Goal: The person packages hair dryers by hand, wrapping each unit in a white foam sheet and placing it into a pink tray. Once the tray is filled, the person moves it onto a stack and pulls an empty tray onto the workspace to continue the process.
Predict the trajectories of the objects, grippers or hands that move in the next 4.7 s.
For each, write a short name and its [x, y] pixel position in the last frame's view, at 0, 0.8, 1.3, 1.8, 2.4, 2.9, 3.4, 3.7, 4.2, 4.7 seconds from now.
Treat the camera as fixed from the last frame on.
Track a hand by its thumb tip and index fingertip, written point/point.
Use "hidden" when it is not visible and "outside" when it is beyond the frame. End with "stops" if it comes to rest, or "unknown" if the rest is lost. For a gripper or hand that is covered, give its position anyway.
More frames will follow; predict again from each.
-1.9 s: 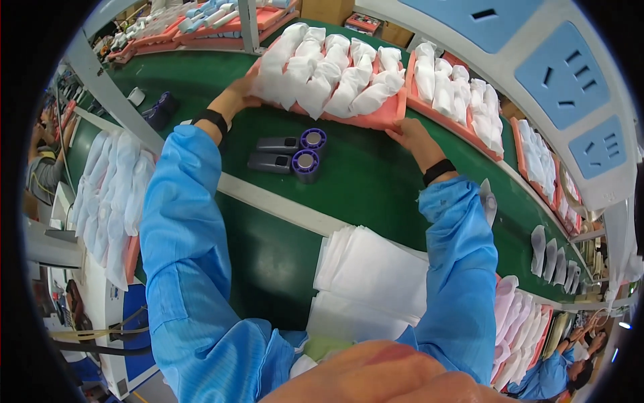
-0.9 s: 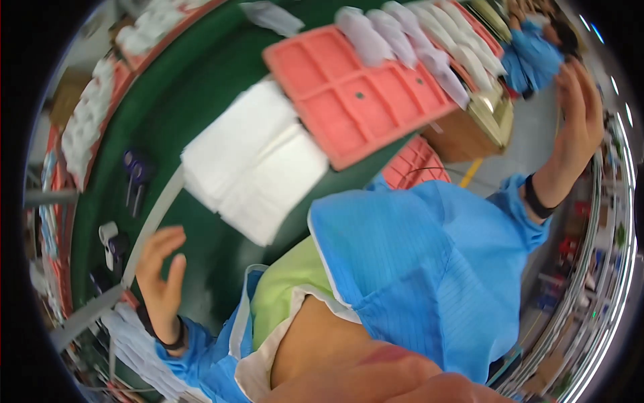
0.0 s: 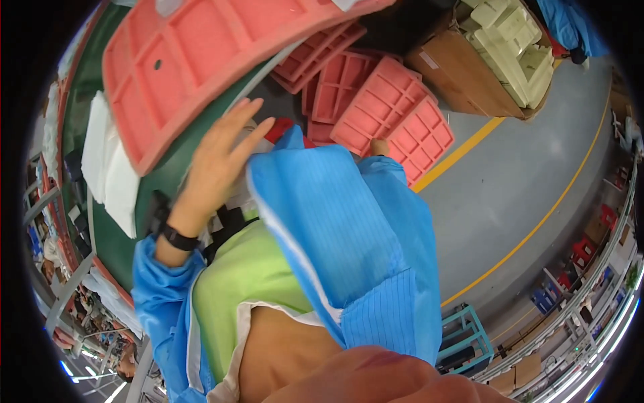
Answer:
empty pink compartment tray: [418, 141] [422, 125] [467, 137] [103, 178] [143, 223] [147, 228] [116, 241] stops
dark gray and purple hair dryer: [80, 183] [80, 183] [80, 183] [80, 183] [80, 183] [84, 153] hidden hidden hidden hidden
white foam sleeve: hidden hidden hidden hidden hidden hidden [93, 162] [109, 145] [64, 155] [39, 174]
left hand: [243, 151]/[263, 121] [248, 134]/[265, 114] [262, 157]/[259, 121] [119, 300]/[112, 286] [148, 290]/[148, 287] [142, 296]/[141, 300] [96, 132]/[94, 134] [119, 111]/[116, 115] [63, 145]/[68, 140] [50, 167]/[47, 162]
right hand: [374, 134]/[377, 134] [351, 123]/[367, 111] [461, 133]/[495, 142] [167, 267]/[143, 279] unknown

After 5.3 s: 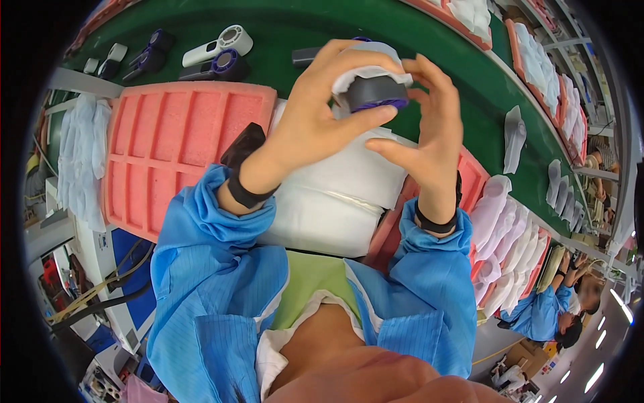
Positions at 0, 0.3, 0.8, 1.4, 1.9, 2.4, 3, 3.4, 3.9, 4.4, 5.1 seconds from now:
dark gray and purple hair dryer: [374, 86] [400, 79] [388, 92] [472, 94] stops
dark gray and purple hair dryer: [308, 55] [308, 55] [308, 55] [362, 63] [480, 149] [391, 98] [380, 98] [394, 73] [413, 64] [480, 109] [480, 109]
dark gray and purple hair dryer: [217, 68] [217, 68] [217, 68] [217, 68] [217, 68] [217, 68] [217, 68] [217, 68] [217, 68] [259, 80] [469, 165]
white foam sleeve: [370, 65] [405, 76] [390, 92] [472, 94] stops
white foam sleeve: hidden hidden hidden [330, 140] [359, 150] [246, 154] [372, 79] [401, 69] [410, 70] [480, 109] [480, 109]
white foam sleeve: hidden hidden hidden hidden hidden hidden hidden hidden hidden [329, 137] [367, 156]
left hand: [383, 116]/[400, 76] [374, 96]/[360, 58] [350, 72]/[341, 57] [386, 173]/[383, 160] [392, 121]/[389, 117] [379, 97]/[384, 92] [391, 117]/[405, 77] [376, 94]/[360, 54] [370, 92]/[364, 77] [383, 177]/[380, 165] [394, 133]/[395, 123]
right hand: [375, 127]/[406, 75] [386, 106]/[407, 85] [392, 116]/[398, 94] [375, 70]/[388, 47] [490, 172]/[511, 126] [383, 115]/[403, 68] [383, 117]/[423, 70] [387, 115]/[405, 88] [420, 98]/[430, 88] [296, 92]/[304, 60] [476, 188]/[494, 137]

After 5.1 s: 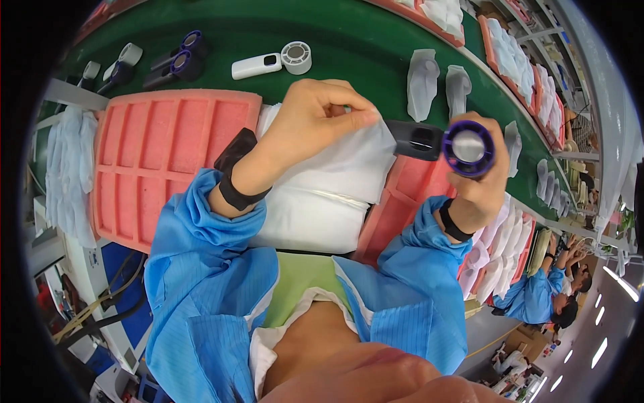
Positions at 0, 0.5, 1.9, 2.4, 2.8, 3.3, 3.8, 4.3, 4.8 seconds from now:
dark gray and purple hair dryer: [445, 144] [414, 124] [367, 94] [381, 80] [356, 97] [420, 75] [465, 121] stops
white hair dryer: [277, 61] [277, 61] [277, 61] [277, 61] [277, 61] [277, 61] [420, 88] [488, 149] [471, 156]
white foam sleeve: [350, 151] [350, 89] [358, 80] [382, 80] [357, 98] [420, 75] [465, 121] stops
white foam sleeve: hidden hidden hidden hidden hidden [310, 140] [311, 144] [318, 145] [352, 162]
left hand: [374, 127]/[375, 119] [359, 100]/[363, 90] [368, 113]/[378, 72] [380, 115]/[370, 81] [326, 54]/[318, 40] [373, 167]/[370, 155] [369, 169]/[364, 161] [374, 177]/[372, 168] [366, 147]/[362, 144]
right hand: [455, 172]/[467, 124] [414, 153]/[433, 105] [366, 122]/[401, 80] [377, 113]/[395, 92] [363, 140]/[362, 108] [410, 87]/[430, 72] [429, 102]/[437, 73] [479, 155]/[497, 128] [465, 161]/[479, 129]

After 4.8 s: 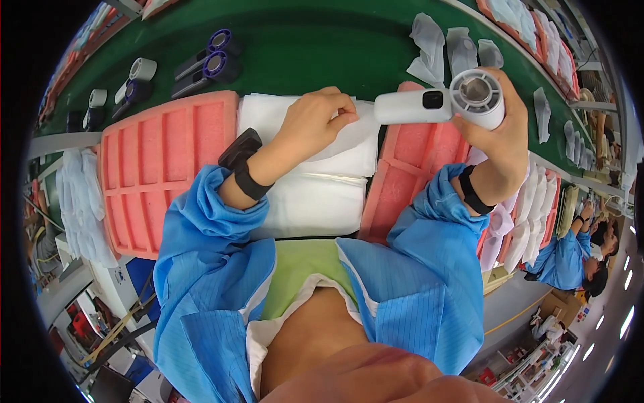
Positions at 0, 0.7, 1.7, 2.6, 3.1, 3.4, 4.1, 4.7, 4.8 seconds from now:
white hair dryer: [448, 103] [327, 87] [347, 63] [104, 135] [103, 161] stops
dark gray and purple hair dryer: [206, 73] [206, 73] [206, 73] [206, 73] [271, 57] [297, 41] [419, 98] [328, 76] [341, 75]
white foam sleeve: [342, 136] [305, 57] [359, 58] [111, 136] [103, 161] stops
white foam sleeve: hidden hidden hidden hidden hidden [264, 132] [315, 137] [292, 70] [313, 70]
left hand: [352, 118]/[348, 115] [300, 68]/[306, 67] [333, 90]/[308, 55] [102, 107]/[86, 87] [121, 100]/[110, 84] [344, 139]/[343, 124] [341, 101]/[339, 100] [327, 117]/[333, 97] [333, 124]/[347, 107]
right hand: [460, 114]/[471, 75] [323, 106]/[331, 39] [348, 91]/[363, 53] [369, 80]/[360, 44] [282, 78]/[287, 43] [294, 52]/[310, 19] [428, 116]/[443, 69] [325, 98]/[333, 37] [333, 90]/[347, 33]

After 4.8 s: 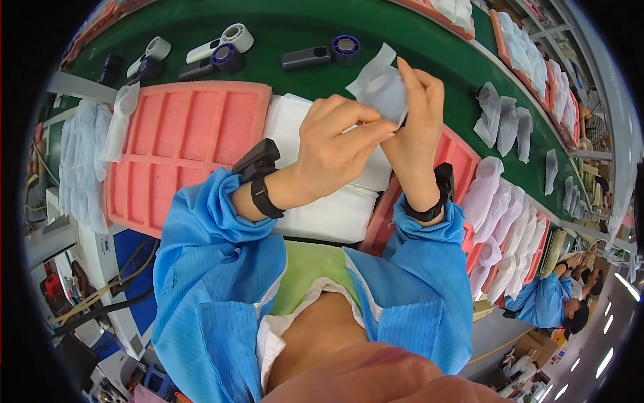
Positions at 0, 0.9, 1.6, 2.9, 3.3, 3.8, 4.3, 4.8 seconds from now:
dark gray and purple hair dryer: [387, 96] [364, 75] [378, 80] [485, 109] stops
dark gray and purple hair dryer: [327, 53] hidden hidden [469, 125] [366, 94] [390, 86] [351, 84] [368, 75]
white foam sleeve: [380, 86] [373, 76] [379, 81] [485, 109] stops
white foam sleeve: hidden hidden hidden [356, 130] [348, 60] [386, 83] [351, 69] [372, 73]
left hand: [370, 136]/[390, 124] [368, 118]/[360, 88] [354, 94]/[344, 83] [377, 109]/[372, 111] [340, 66]/[350, 71] [381, 127]/[387, 112] [365, 116]/[381, 69] [369, 98]/[356, 68]
right hand: [373, 107]/[401, 62] [365, 113]/[381, 92] [373, 117]/[389, 88] [476, 141]/[495, 103] [360, 121]/[374, 65] [378, 100]/[412, 56] [377, 129]/[390, 71] [366, 107]/[384, 86]

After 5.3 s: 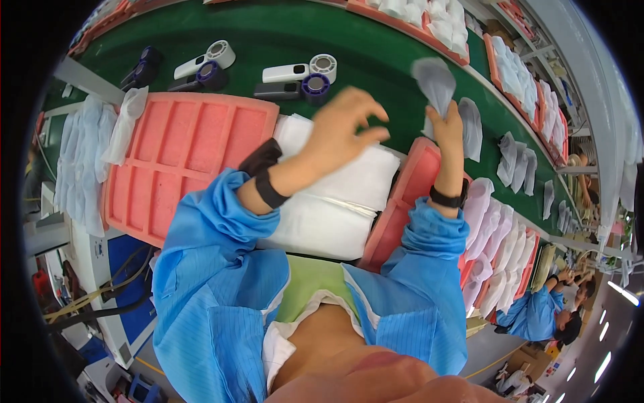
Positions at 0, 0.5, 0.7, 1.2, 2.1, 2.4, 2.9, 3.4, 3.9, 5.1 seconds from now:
dark gray and purple hair dryer: [436, 89] [459, 119] stops
white hair dryer: [305, 70] [312, 70] [321, 71] [468, 169] [393, 128] [393, 118] [351, 87] [368, 89] [409, 129] [136, 135]
dark gray and purple hair dryer: [299, 89] [299, 89] [299, 89] [299, 89] [299, 89] [299, 89] [299, 89] [299, 89] [299, 89] [362, 106]
white foam sleeve: [436, 89] [459, 119] stops
white foam sleeve: hidden [323, 151] [321, 151] [369, 163] [382, 99] [372, 101] [336, 76] [355, 85] [406, 121] [136, 135]
left hand: [384, 138]/[380, 121] [378, 184]/[376, 173] [376, 182]/[374, 173] [380, 146]/[377, 143] [359, 142]/[363, 136] [375, 131]/[377, 115] [342, 88]/[345, 67] [347, 130]/[331, 91] [383, 129]/[372, 111] [204, 85]/[199, 60]
right hand: [427, 108]/[435, 101] [335, 80]/[341, 54] [339, 84]/[346, 59] [464, 179]/[478, 147] [350, 135]/[391, 97] [340, 118]/[384, 94] [323, 139]/[341, 116] [373, 137]/[386, 119] [383, 136]/[400, 119] [364, 121]/[379, 99]

